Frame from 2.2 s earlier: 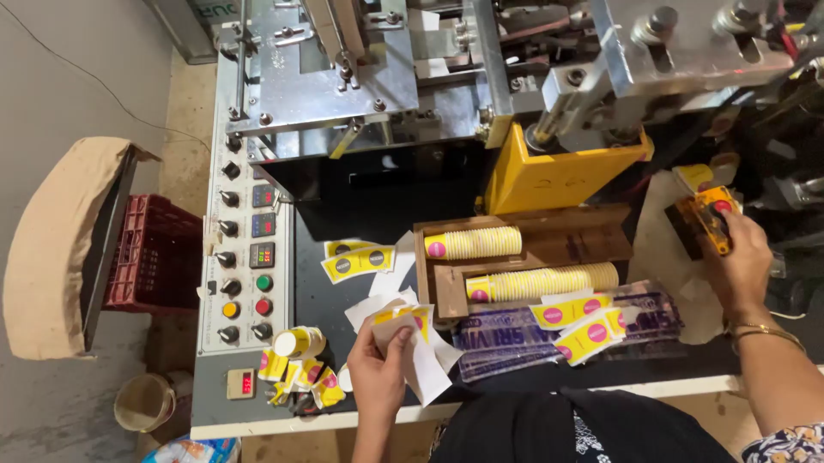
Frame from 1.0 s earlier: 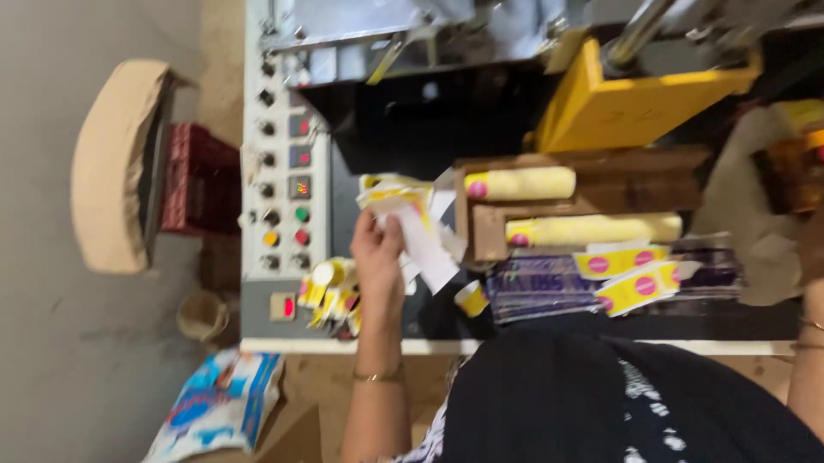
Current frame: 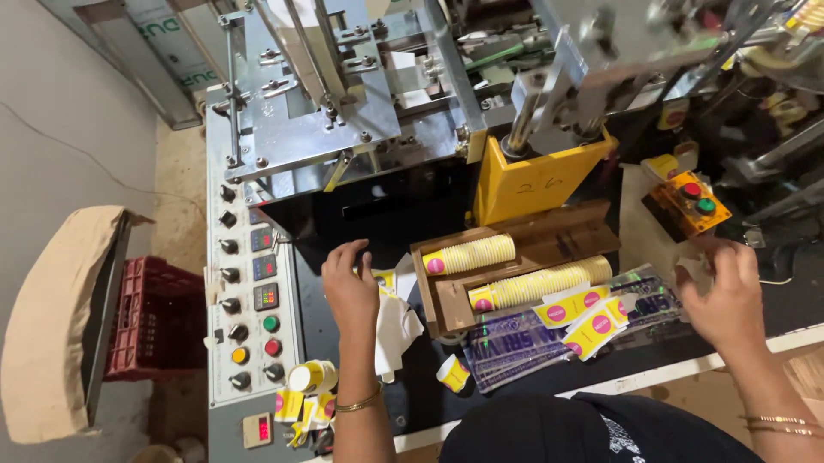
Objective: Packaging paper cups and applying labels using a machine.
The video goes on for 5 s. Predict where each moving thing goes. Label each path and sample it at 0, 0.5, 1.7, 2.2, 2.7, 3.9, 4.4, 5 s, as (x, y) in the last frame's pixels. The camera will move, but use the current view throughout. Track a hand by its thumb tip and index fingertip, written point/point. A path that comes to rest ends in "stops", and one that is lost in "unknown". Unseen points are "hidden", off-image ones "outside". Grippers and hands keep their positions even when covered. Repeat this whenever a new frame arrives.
left hand: (366, 256)/(365, 244) (372, 281)/(373, 270) (367, 296)/(366, 285) (362, 293)/(364, 281) (390, 291)/(386, 278) (500, 299)/(498, 275) (509, 297)/(508, 265) (481, 320)/(479, 289)
right hand: (683, 268)/(702, 237) (666, 244)/(689, 200) (658, 254)/(683, 216) (647, 261)/(667, 224) (647, 269)/(666, 236) (623, 265)/(619, 254) (658, 258)/(657, 240) (645, 297)/(640, 277)

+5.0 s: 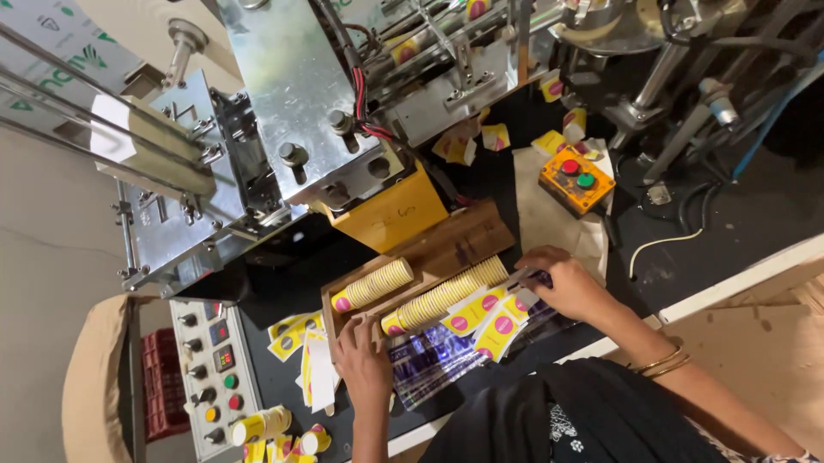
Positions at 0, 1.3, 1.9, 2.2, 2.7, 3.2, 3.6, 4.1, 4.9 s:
long stack of yellow paper cups: (444, 296) (477, 258) (445, 245) (446, 246) (435, 253) (413, 273) stops
short stack of yellow paper cups: hidden hidden hidden hidden (464, 235) (451, 300) (419, 318) stops
bunch of yellow blanks with pink circles: (489, 319) (489, 319) (489, 319) (489, 319) (489, 319) (489, 319) (489, 319) (482, 311) (427, 310)
left hand: (383, 343)/(371, 317) (413, 289)/(411, 263) (409, 281)/(396, 253) (437, 272)/(418, 244) (449, 261)/(431, 236) (455, 330)/(428, 285) (440, 331)/(421, 310) (486, 324)/(478, 290) (421, 327)/(414, 306)
right hand: (529, 284)/(521, 265) (543, 247)/(531, 228) (481, 241)/(485, 210) (459, 263)/(454, 233) (465, 254)/(460, 229) (450, 324)/(438, 293) (502, 278)/(504, 257) (522, 297)/(521, 275) (470, 274)/(489, 286)

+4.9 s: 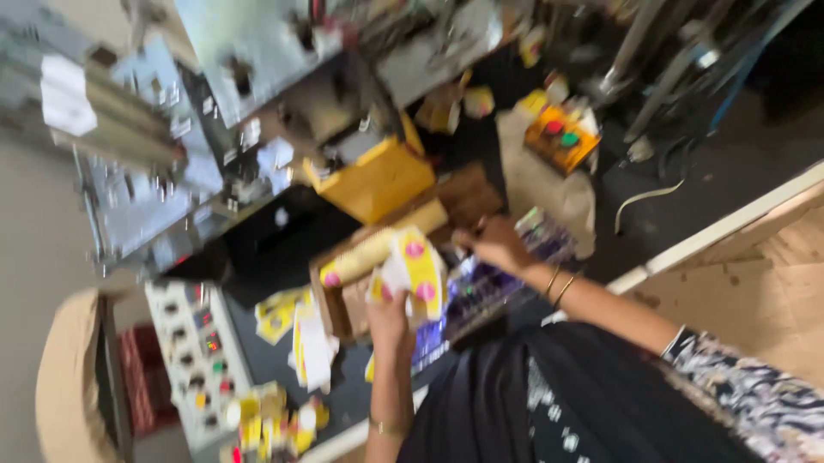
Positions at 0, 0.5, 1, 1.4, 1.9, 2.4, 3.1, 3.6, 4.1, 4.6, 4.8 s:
bunch of white and yellow paper blanks: (312, 345) (312, 345) (312, 345) (312, 345) (312, 345) (312, 345) (312, 345) (312, 345) (312, 345) (320, 320) (329, 318)
bunch of yellow blanks with pink circles: (412, 273) (385, 292) (390, 291) (390, 290) (480, 260) (486, 259) (492, 267) (432, 359) (427, 353) stops
left hand: (407, 289)/(399, 270) (386, 301)/(371, 285) (390, 303)/(382, 290) (386, 300)/(381, 294) (468, 267)/(473, 261) (474, 276)/(470, 263) (483, 283)/(483, 247) (405, 335)/(407, 313) (389, 367)/(398, 358) (340, 329)/(293, 325) (349, 333)/(302, 319)
right hand: (453, 236)/(473, 248) (434, 262)/(451, 236) (448, 267)/(448, 236) (468, 240)/(469, 233) (502, 259)/(488, 233) (509, 243)/(506, 211) (468, 260)/(467, 262) (424, 333)/(413, 317) (435, 310)/(440, 343) (413, 336)/(433, 358) (419, 335)/(442, 359)

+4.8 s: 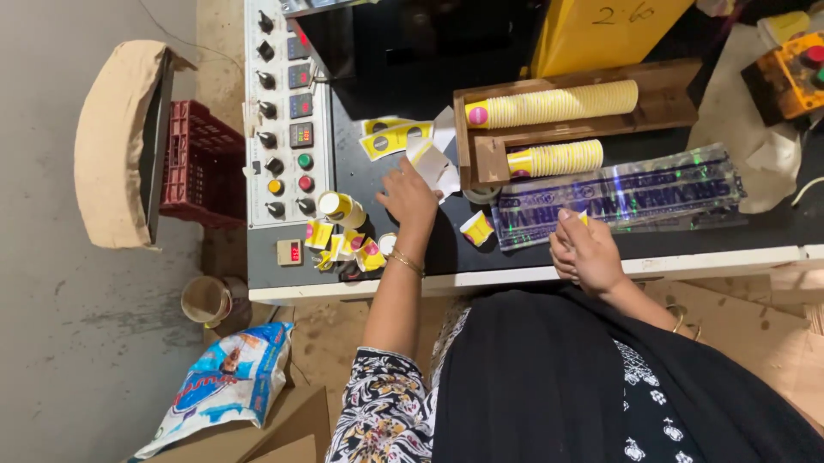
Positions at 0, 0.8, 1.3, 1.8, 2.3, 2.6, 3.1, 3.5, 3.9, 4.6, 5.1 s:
bunch of white and yellow paper blanks: (431, 167) (524, 211) (534, 211) (554, 220) (549, 195) (551, 207) (531, 228) (558, 253) (628, 224) (820, 199) (763, 190)
bunch of yellow blanks with pink circles: (578, 225) (558, 238) (545, 246) (557, 238) (543, 223) (549, 232) (529, 238) (557, 282) (617, 250) (781, 219) (737, 210)
left hand: (439, 194)/(400, 157) (498, 216)/(506, 204) (523, 245)/(525, 229) (415, 144)/(406, 125) (438, 157)/(417, 125) (429, 163)/(425, 142) (528, 187)/(539, 161) (569, 259)/(585, 221) (607, 229)/(622, 216) (788, 202)/(806, 180) (648, 243)/(634, 197)
right hand: (564, 211)/(576, 245) (531, 203)/(506, 209) (530, 215)/(508, 208) (568, 175)/(537, 189) (545, 212)/(530, 188) (542, 222)/(544, 197) (502, 246)/(523, 181) (546, 282)/(542, 223) (616, 238)/(592, 189) (793, 171)/(749, 160) (735, 174)/(737, 187)

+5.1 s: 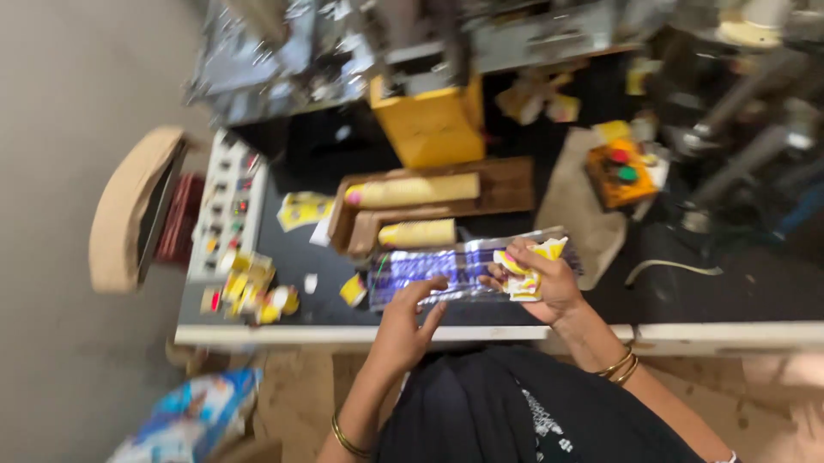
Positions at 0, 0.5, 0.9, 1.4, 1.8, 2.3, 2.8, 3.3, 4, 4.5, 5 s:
bunch of white and yellow paper blanks: (530, 264) (421, 286) (336, 322) (308, 306) (318, 303) (299, 317) (274, 399) (334, 381) (361, 375) (395, 350) (405, 331)
bunch of yellow blanks with pink circles: (524, 280) (419, 302) (335, 338) (321, 334) (310, 331) (296, 328) (268, 402) (327, 383) (349, 382) (385, 360) hidden
bunch of crushed yellow paper cups: (249, 296) (249, 296) (269, 290) (281, 290) (299, 300) (292, 287) (287, 386) (314, 368) (305, 362) (326, 354) (374, 332)
small yellow cup with white bottom: (283, 300) (283, 300) (283, 300) (294, 295) (306, 294) (286, 309) hidden hidden hidden hidden hidden
left hand: (443, 304)/(435, 265) (364, 346)/(349, 323) (298, 293)/(249, 262) (310, 305)/(286, 277) (307, 295)/(293, 280) (292, 287)/(291, 284) (291, 400)/(313, 378) (324, 392)/(332, 374) (320, 362)/(326, 365) (331, 330)/(342, 357) (391, 317)/(396, 326)
right hand: (517, 249)/(526, 261) (410, 283)/(407, 282) (321, 327)/(328, 328) (313, 311)/(294, 281) (300, 302)/(313, 287) (289, 320)/(295, 312) (264, 423)/(252, 401) (312, 399)/(318, 384) (340, 374)/(353, 368) (381, 325)/(385, 355) (383, 315)/(378, 322)

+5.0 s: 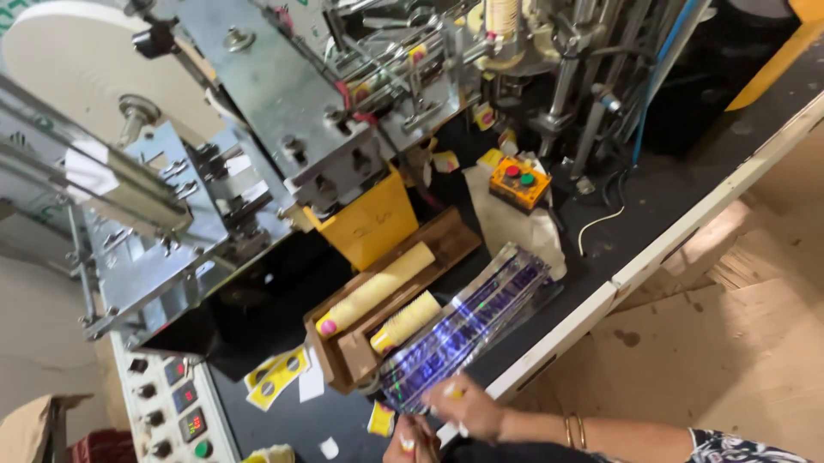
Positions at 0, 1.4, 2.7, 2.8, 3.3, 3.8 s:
bunch of crushed yellow paper cups: (408, 445) outside outside hidden hidden hidden
left hand: (414, 418)/(423, 425) outside outside outside outside outside
right hand: (428, 398)/(427, 409) outside outside outside outside outside

